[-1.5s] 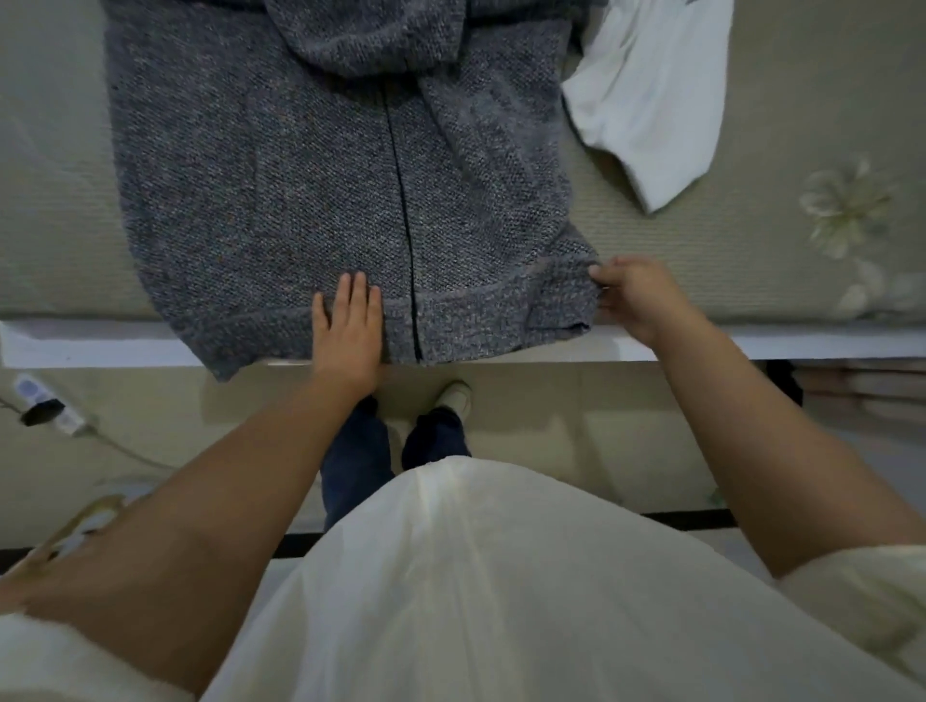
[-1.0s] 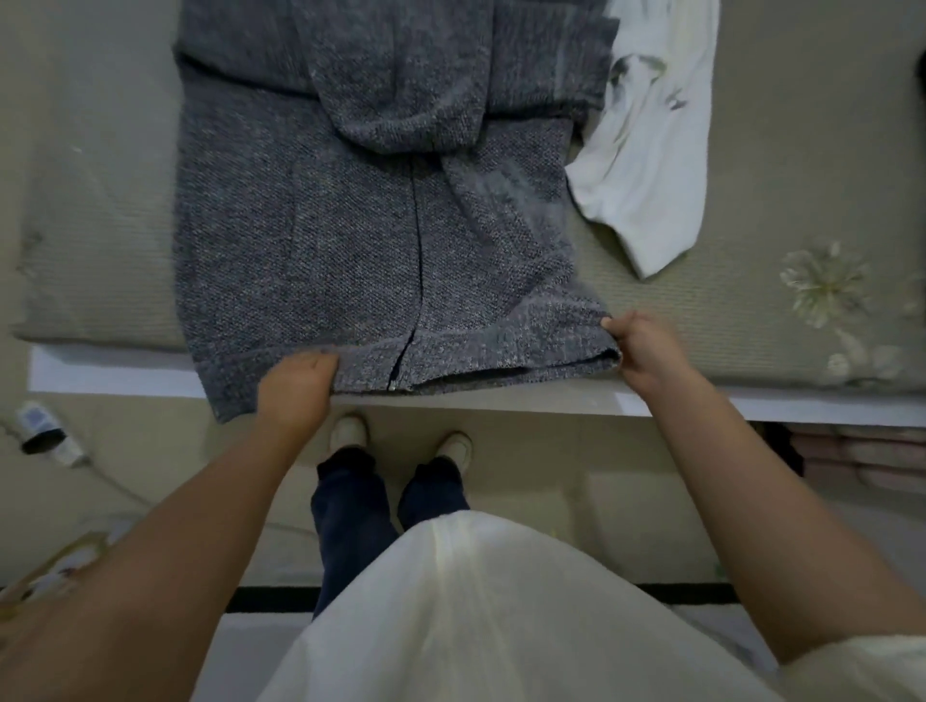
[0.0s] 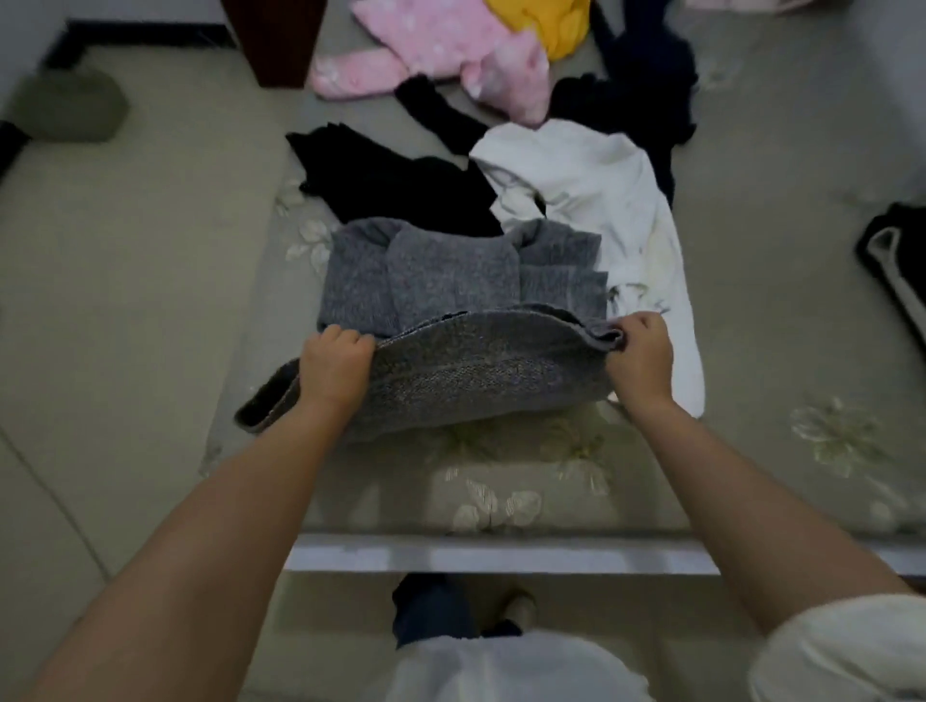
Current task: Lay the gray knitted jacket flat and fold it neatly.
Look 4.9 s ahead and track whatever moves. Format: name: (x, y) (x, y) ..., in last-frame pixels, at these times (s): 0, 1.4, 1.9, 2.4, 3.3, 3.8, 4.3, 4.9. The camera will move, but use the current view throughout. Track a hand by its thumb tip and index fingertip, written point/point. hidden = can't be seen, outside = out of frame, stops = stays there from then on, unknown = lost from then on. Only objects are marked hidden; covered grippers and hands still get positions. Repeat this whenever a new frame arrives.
gray knitted jacket: (456, 326) (464, 325) (465, 307) (469, 301) (590, 408) (592, 418) (611, 426) (784, 452)
left hand: (340, 389)/(355, 374) (434, 233)/(424, 215) (446, 306)/(433, 289) (417, 356)/(389, 328) (468, 400)/(500, 386) (516, 384)/(553, 374) (539, 386)/(572, 389) (821, 368)/(886, 359)
right hand: (618, 352)/(610, 328) (524, 250)/(537, 235) (506, 315)/(517, 319) (475, 375)/(465, 351) (531, 455)/(558, 435) (483, 482)/(518, 468) (579, 507)/(598, 475) outside

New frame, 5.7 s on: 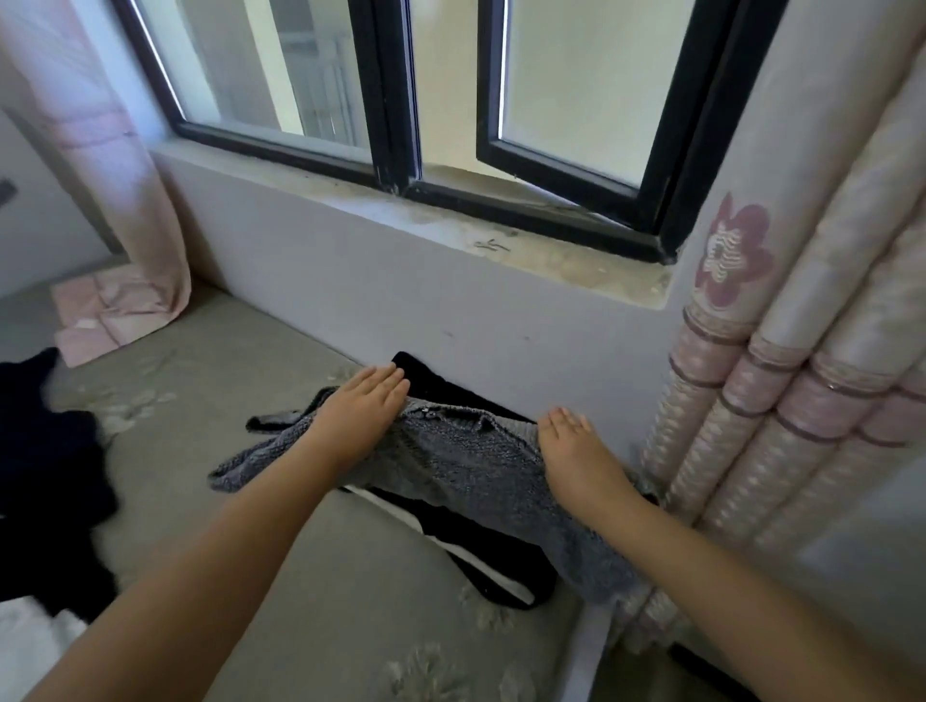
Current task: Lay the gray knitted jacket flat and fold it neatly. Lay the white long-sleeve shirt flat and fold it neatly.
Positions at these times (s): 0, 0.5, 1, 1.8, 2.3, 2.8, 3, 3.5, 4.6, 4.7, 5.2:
gray knitted jacket: (456, 463) (448, 429) (442, 451) (420, 485) stops
white long-sleeve shirt: (32, 637) (32, 637) (32, 637) (32, 637) (115, 678) outside outside outside outside outside (24, 650)
left hand: (386, 404)/(415, 363) (381, 435)/(401, 412) (397, 551)/(396, 512) outside outside outside outside outside unknown
right hand: (562, 451)/(538, 399) (481, 489)/(468, 451) (453, 544)/(464, 506) outside outside outside outside outside outside unknown

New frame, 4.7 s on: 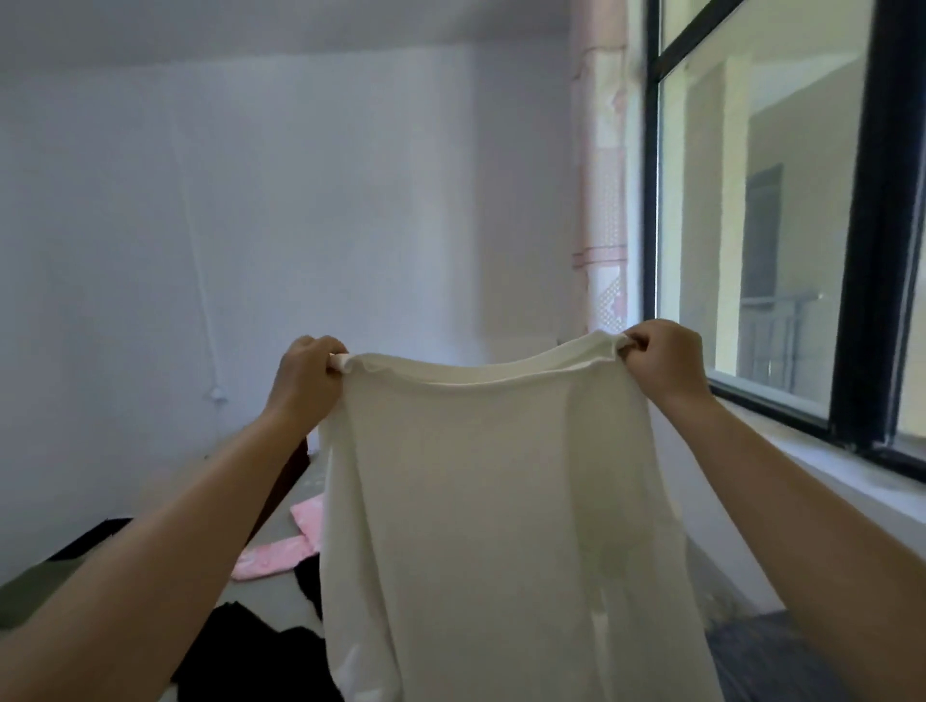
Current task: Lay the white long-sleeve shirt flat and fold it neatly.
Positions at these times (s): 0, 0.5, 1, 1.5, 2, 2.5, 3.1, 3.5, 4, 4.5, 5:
white long-sleeve shirt: (499, 543) (499, 640) outside outside outside outside outside outside outside outside outside
left hand: (323, 366)/(339, 360) (293, 411)/(289, 422) (213, 529)/(207, 520) (284, 536)/(285, 526) (332, 599)/(341, 578) (383, 643)/(378, 619) outside outside outside outside outside
right hand: (627, 337)/(619, 359) (652, 393)/(630, 391) (600, 479)/(587, 474) (541, 502)/(536, 511) (502, 557)/(492, 558) (457, 641)/(462, 618) (564, 653)/(576, 661) outside outside outside outside

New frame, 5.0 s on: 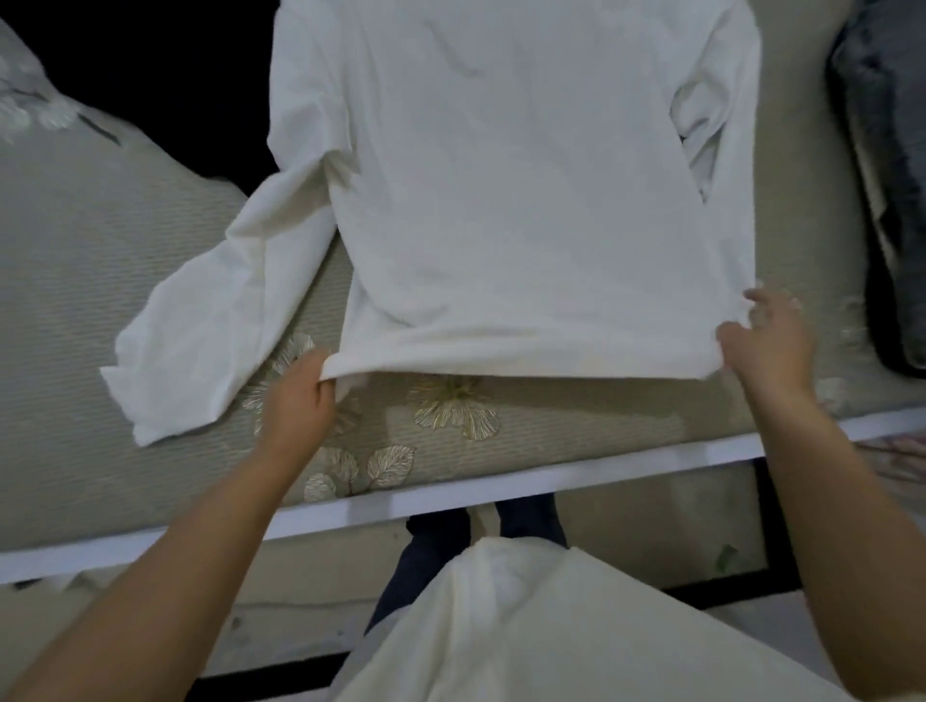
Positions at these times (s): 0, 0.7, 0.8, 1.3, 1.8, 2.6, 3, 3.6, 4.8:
white long-sleeve shirt: (521, 152) (499, 194) (505, 193) (538, 218) (543, 253) (570, 254) (542, 218) (538, 158) (517, 189)
left hand: (324, 371)/(329, 371) (320, 435)/(336, 393) (312, 433)/(335, 393) (331, 447)/(333, 427) (359, 508)/(354, 478) (465, 178)/(455, 179) (380, 71)/(375, 66) outside (436, 172)/(409, 156)
right hand: (731, 325)/(739, 298) (641, 399)/(642, 353) (647, 390)/(633, 347) (755, 472)/(756, 473) (691, 485)/(679, 469) (703, 148)/(689, 152) (611, 54)/(615, 35) outside (480, 174)/(479, 161)

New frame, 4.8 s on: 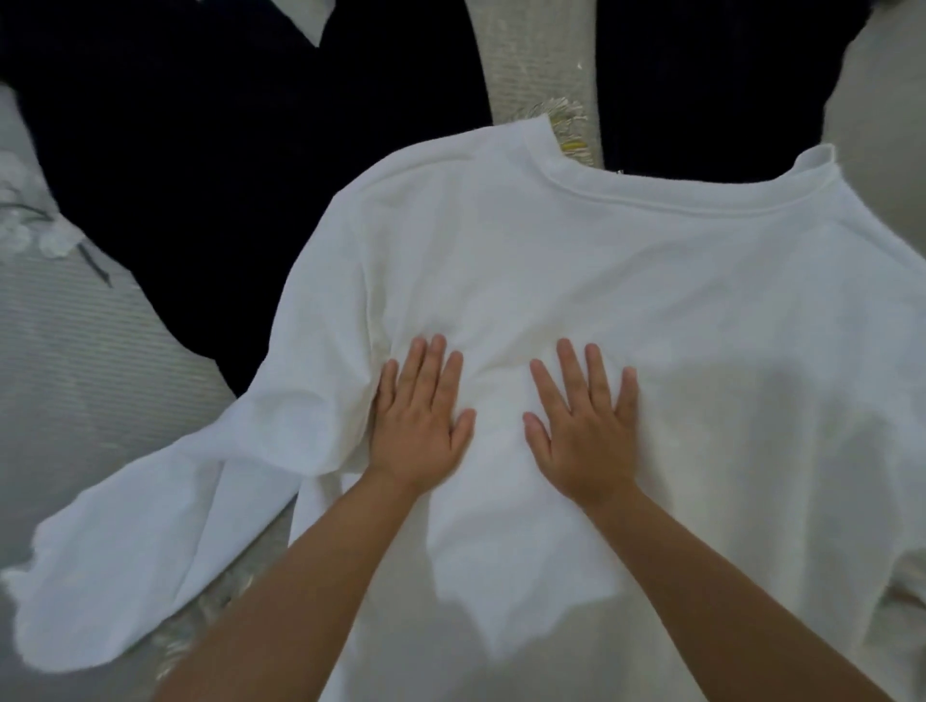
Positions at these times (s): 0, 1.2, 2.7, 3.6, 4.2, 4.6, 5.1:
white long-sleeve shirt: (579, 456) (456, 536) (611, 495) (577, 509) (588, 486) (591, 481) (607, 496)
left hand: (470, 405)/(447, 358) (71, 603)/(88, 628) (420, 260)/(440, 271) (273, 441)/(309, 415) (373, 216)/(390, 221) (336, 208)/(355, 170) (475, 441)/(479, 394)
right hand: (533, 415)/(543, 377) (389, 494)/(389, 441) (911, 422)/outside (890, 458)/(866, 420) (888, 496)/(891, 453) (904, 455)/(902, 399) (769, 472)/(781, 426)

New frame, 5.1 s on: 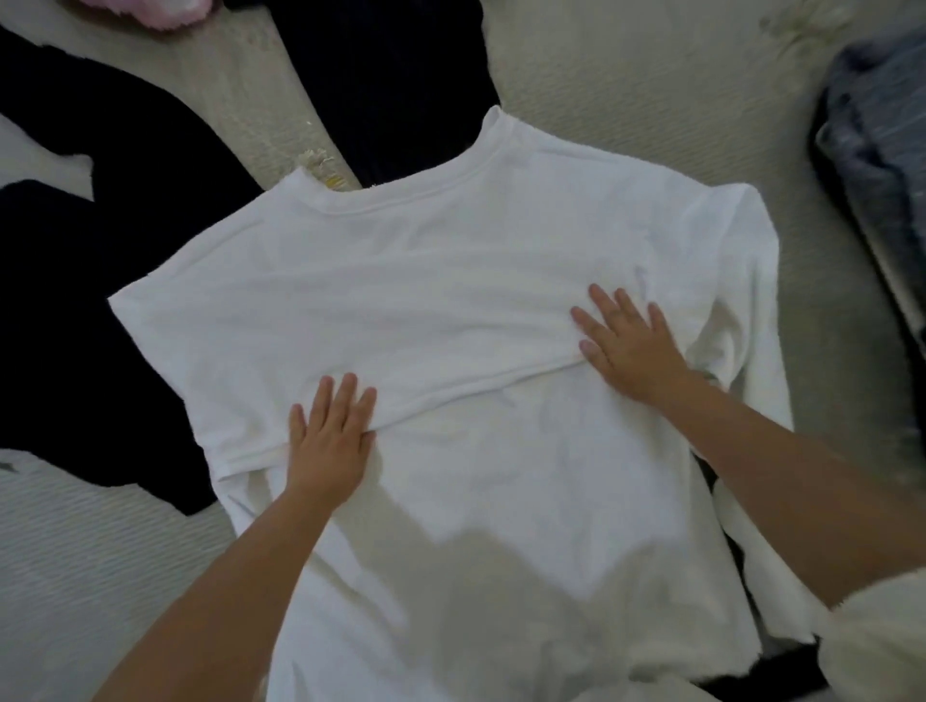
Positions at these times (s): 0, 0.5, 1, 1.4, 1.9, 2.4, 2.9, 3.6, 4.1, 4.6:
white long-sleeve shirt: (485, 420) (483, 412) (538, 459) (470, 502) (440, 428) (426, 442) (439, 440) (462, 473) (470, 522) (481, 532)
left hand: (372, 433)/(363, 397) (575, 446)/(549, 390) (555, 429)/(539, 373) (304, 457)/(278, 422) (340, 360)/(332, 383) (247, 349)/(254, 353) (276, 403)/(260, 367) outside outside outside
right hand: (577, 342)/(575, 306) (766, 486)/(772, 506) outside/(903, 277) (431, 385)/(387, 364) (543, 389)/(527, 352) (570, 372)/(542, 370) (558, 435)/(534, 389) (696, 605)/(726, 557) (799, 626)/(784, 584) (664, 695)/(632, 655)

